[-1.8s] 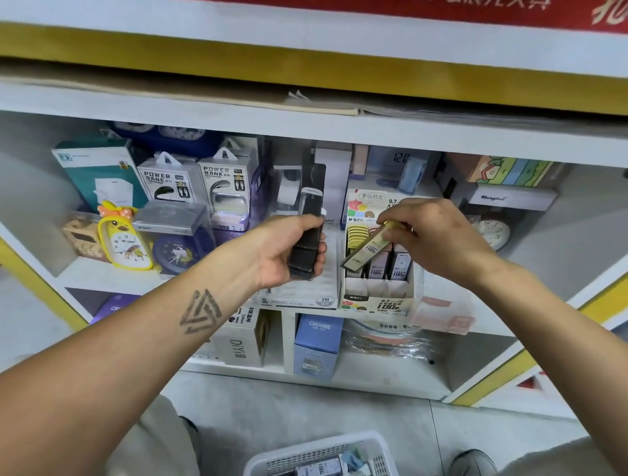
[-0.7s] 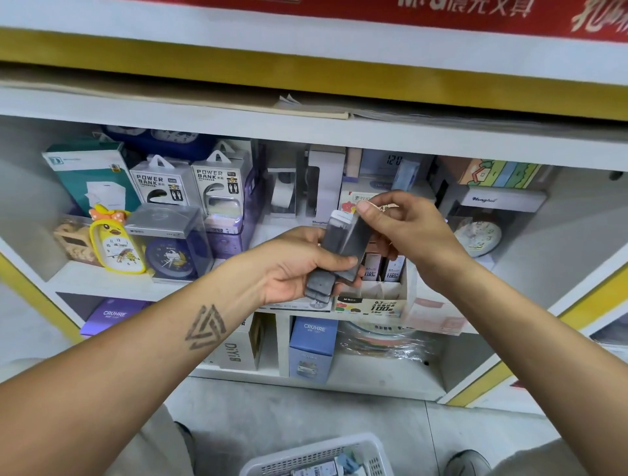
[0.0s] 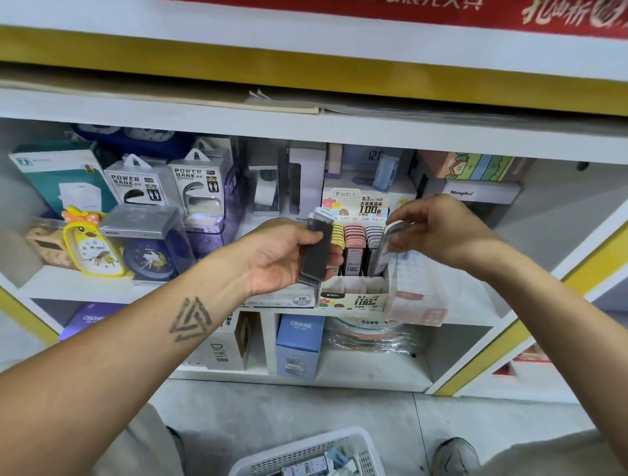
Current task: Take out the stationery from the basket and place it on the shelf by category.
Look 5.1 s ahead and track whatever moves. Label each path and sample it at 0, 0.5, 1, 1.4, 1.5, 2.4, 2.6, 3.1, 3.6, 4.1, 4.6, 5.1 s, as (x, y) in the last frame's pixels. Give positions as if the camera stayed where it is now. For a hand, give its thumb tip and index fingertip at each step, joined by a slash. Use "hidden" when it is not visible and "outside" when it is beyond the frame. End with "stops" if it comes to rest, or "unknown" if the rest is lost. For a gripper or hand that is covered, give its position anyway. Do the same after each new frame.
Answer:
white-capped lead case: (386, 247) (378, 261) (378, 261) hidden hidden hidden hidden hidden hidden hidden hidden hidden
white-capped lead case: (316, 248) (332, 252) (350, 258) (383, 244) (384, 247) (378, 276) (378, 276) (378, 276) hidden hidden hidden hidden
white-capped lead case: (310, 257) (319, 260) (326, 271) (314, 247) (316, 249) (350, 264) (353, 262) (390, 256) (377, 273) stops
left hand: (319, 239)/(334, 240) (336, 250)/(345, 246) (355, 254)/(362, 255) (319, 236)/(330, 233) (323, 240)/(333, 237) (361, 262)/(357, 246) (359, 258)/(358, 244) (343, 287)/(347, 282) (316, 292)/(340, 292) (323, 289)/(340, 290) (282, 467)/(272, 456) outside
right hand: (388, 242)/(387, 232) (386, 236)/(385, 231) (380, 244)/(366, 221) (400, 230)/(403, 214) (395, 238)/(401, 224) (372, 238)/(367, 221) (376, 251)/(366, 224) (388, 245)/(395, 232) (388, 243)/(401, 238) (393, 269)/(400, 253) (344, 475)/(344, 464) outside

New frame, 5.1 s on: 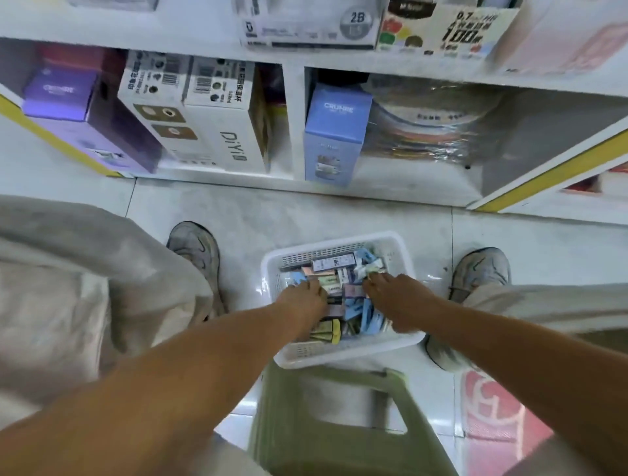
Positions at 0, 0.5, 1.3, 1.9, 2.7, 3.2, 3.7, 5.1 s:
small white lead box: hidden hidden hidden (298, 323) (317, 299) (361, 274) (465, 127) outside
light blue mechanical pencil: hidden hidden hidden (344, 284) (336, 252) (347, 242) (450, 24) outside
yellow-capped lead case: (324, 331) (318, 316) (310, 294) (308, 291) (311, 269) (315, 252) (376, 29) outside
left hand: (299, 333)/(313, 294) (321, 319)/(319, 282) (308, 317)/(320, 301) (321, 313)/(332, 300) (332, 280)/(337, 266) (337, 272)/(347, 257) (403, 116)/(436, 77) outside
right hand: (392, 318)/(366, 279) (365, 311)/(356, 278) (374, 298)/(364, 268) (361, 287)/(355, 273) (335, 295)/(334, 290) (370, 274)/(363, 273) (454, 135)/(449, 127) outside

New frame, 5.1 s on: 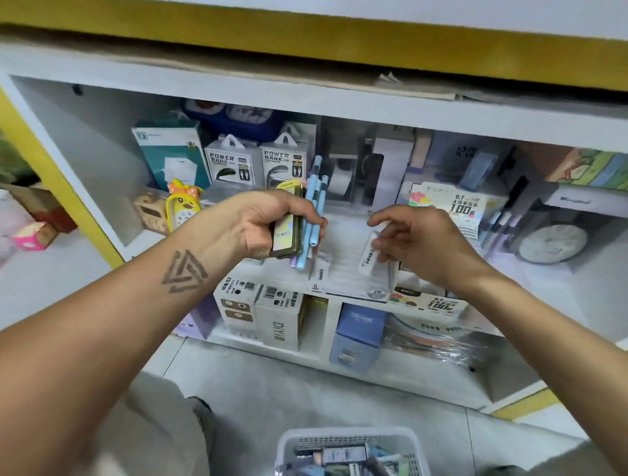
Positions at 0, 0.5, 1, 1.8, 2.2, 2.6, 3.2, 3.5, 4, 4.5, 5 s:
small white lead box: (370, 254) (327, 247) (322, 255) hidden hidden hidden hidden hidden (347, 240) stops
light blue mechanical pencil: (318, 214) (296, 219) (297, 224) (314, 236) (354, 246) (495, 225) (514, 236) (502, 239) stops
gray mechanical pencil: hidden hidden hidden hidden hidden hidden hidden hidden (473, 249) (532, 235) (515, 241)
light blue mechanical pencil: hidden hidden hidden (302, 249) (330, 266) (378, 251) (442, 269) (442, 267) (462, 277) stops
light blue mechanical pencil: (309, 196) (289, 205) (291, 206) (309, 217) (345, 217) (380, 220) (446, 226) (447, 225) (470, 232) (460, 233) (464, 232)
yellow-capped lead case: (286, 221) (264, 228) (266, 232) (279, 245) (311, 249) (354, 241) (415, 256) (416, 255) (431, 267) (429, 266) (433, 263)
left hand: (318, 232)/(322, 224) (297, 240)/(304, 233) (297, 244)/(301, 241) (311, 256)/(318, 255) (344, 261)/(355, 254) (388, 252)/(391, 245) (452, 269)/(457, 263) (453, 267)/(459, 262) (472, 278)/(486, 269) (468, 273)/(474, 264) (469, 271)/(477, 262)
right hand: (376, 243)/(370, 231) (341, 237)/(340, 232) (335, 243)/(330, 244) (343, 271)/(343, 277) (372, 210)/(373, 204) (511, 189)/(520, 180) (529, 219)/(543, 218) (518, 230)/(517, 228) (477, 226)/(473, 226) (569, 200)/(577, 192) (535, 221)/(544, 223)

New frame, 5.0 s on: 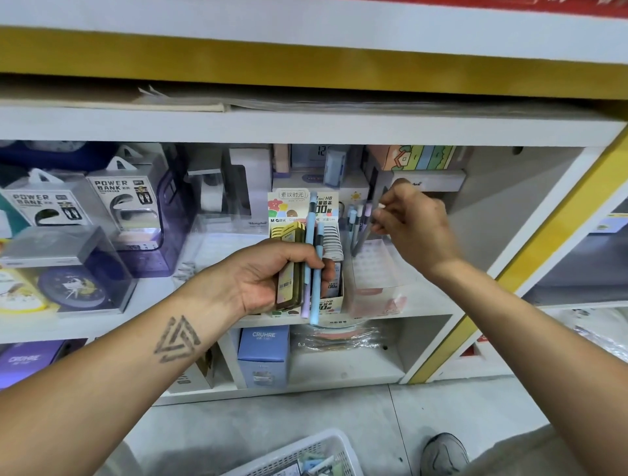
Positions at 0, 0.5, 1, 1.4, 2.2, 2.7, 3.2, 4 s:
light blue mechanical pencil: (316, 283) (312, 281) (339, 256) (364, 231) (357, 233) stops
light blue mechanical pencil: (310, 234) (305, 232) (310, 235) (312, 243) (332, 255) (363, 232) (360, 235) (356, 240)
purple mechanical pencil: (306, 292) (300, 288) (306, 290) (301, 274) (316, 276) (309, 281) (314, 278) (382, 229)
left hand: (320, 273)/(329, 260) (315, 274)/(327, 262) (323, 279)/(337, 265) (328, 273)/(332, 264) (341, 281)/(343, 276) (322, 286)/(333, 274) (332, 280)/(337, 276) (325, 281)/(341, 268)
right hand: (378, 209)/(383, 209) (368, 217)/(367, 215) (358, 211)/(355, 214) (371, 213)/(378, 208) (346, 218)/(345, 215) (371, 215)/(378, 206) (351, 217)/(350, 208) (399, 199)/(398, 196)

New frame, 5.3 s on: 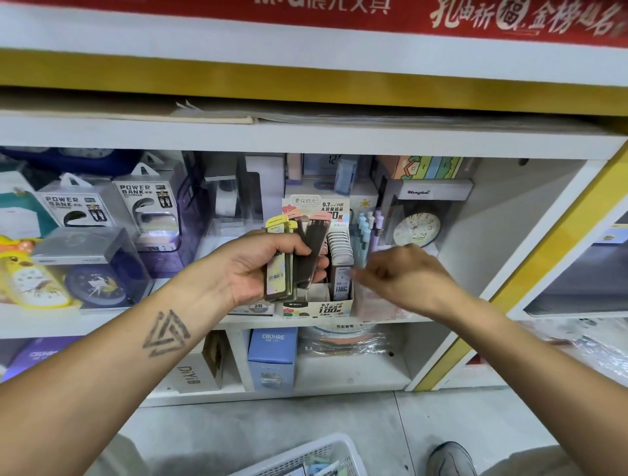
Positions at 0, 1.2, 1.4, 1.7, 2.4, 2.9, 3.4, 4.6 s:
pink-capped lead case: (311, 250) (324, 252) (317, 259) (314, 265) (311, 270) hidden hidden hidden
pink-capped lead case: (294, 245) (261, 252) (272, 251) (283, 255) (308, 238) (324, 266) (318, 276) (318, 284)
yellow-capped lead case: (289, 265) (249, 266) (257, 269) (263, 272) (254, 268) (268, 277) (275, 285) (288, 274)
yellow-capped lead case: (276, 259) (244, 261) (249, 266) (253, 268) (244, 266) (246, 267) (252, 273) (270, 283)
left hand: (308, 261)/(320, 252) (267, 265)/(272, 253) (274, 275)/(282, 263) (282, 276)/(288, 261) (269, 263)/(275, 255) (272, 274)/(279, 259) (281, 283)/(287, 263) (270, 288)/(276, 268)
right hand: (351, 274)/(373, 285) (336, 234)/(335, 223) (325, 237)/(325, 229) (319, 245)/(316, 244) (331, 239)/(323, 219) (325, 240)/(318, 234) (309, 247)/(307, 246) (288, 245)/(284, 241)

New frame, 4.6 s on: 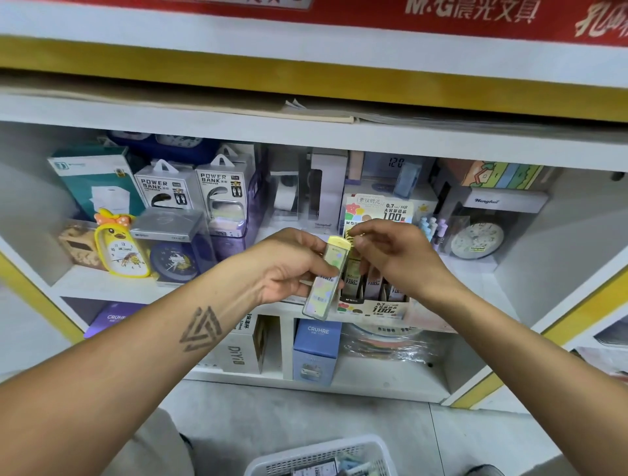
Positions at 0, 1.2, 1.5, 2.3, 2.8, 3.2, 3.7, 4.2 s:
yellow-capped lead case: (326, 278) (352, 279) (353, 277) (353, 277) hidden hidden hidden hidden
white plastic basket: (321, 461) (321, 461) (321, 461) (321, 461) outside outside stops
left hand: (336, 281)/(342, 263) (302, 299)/(329, 294) (305, 314)/(325, 302) outside/(290, 464) (274, 453)/(290, 432) outside/(303, 447) outside/(308, 453) outside/(300, 465)
right hand: (356, 242)/(351, 238) (377, 269)/(365, 266) (378, 292)/(359, 278) outside/(355, 475) outside/(352, 458) outside/(356, 455) outside outside

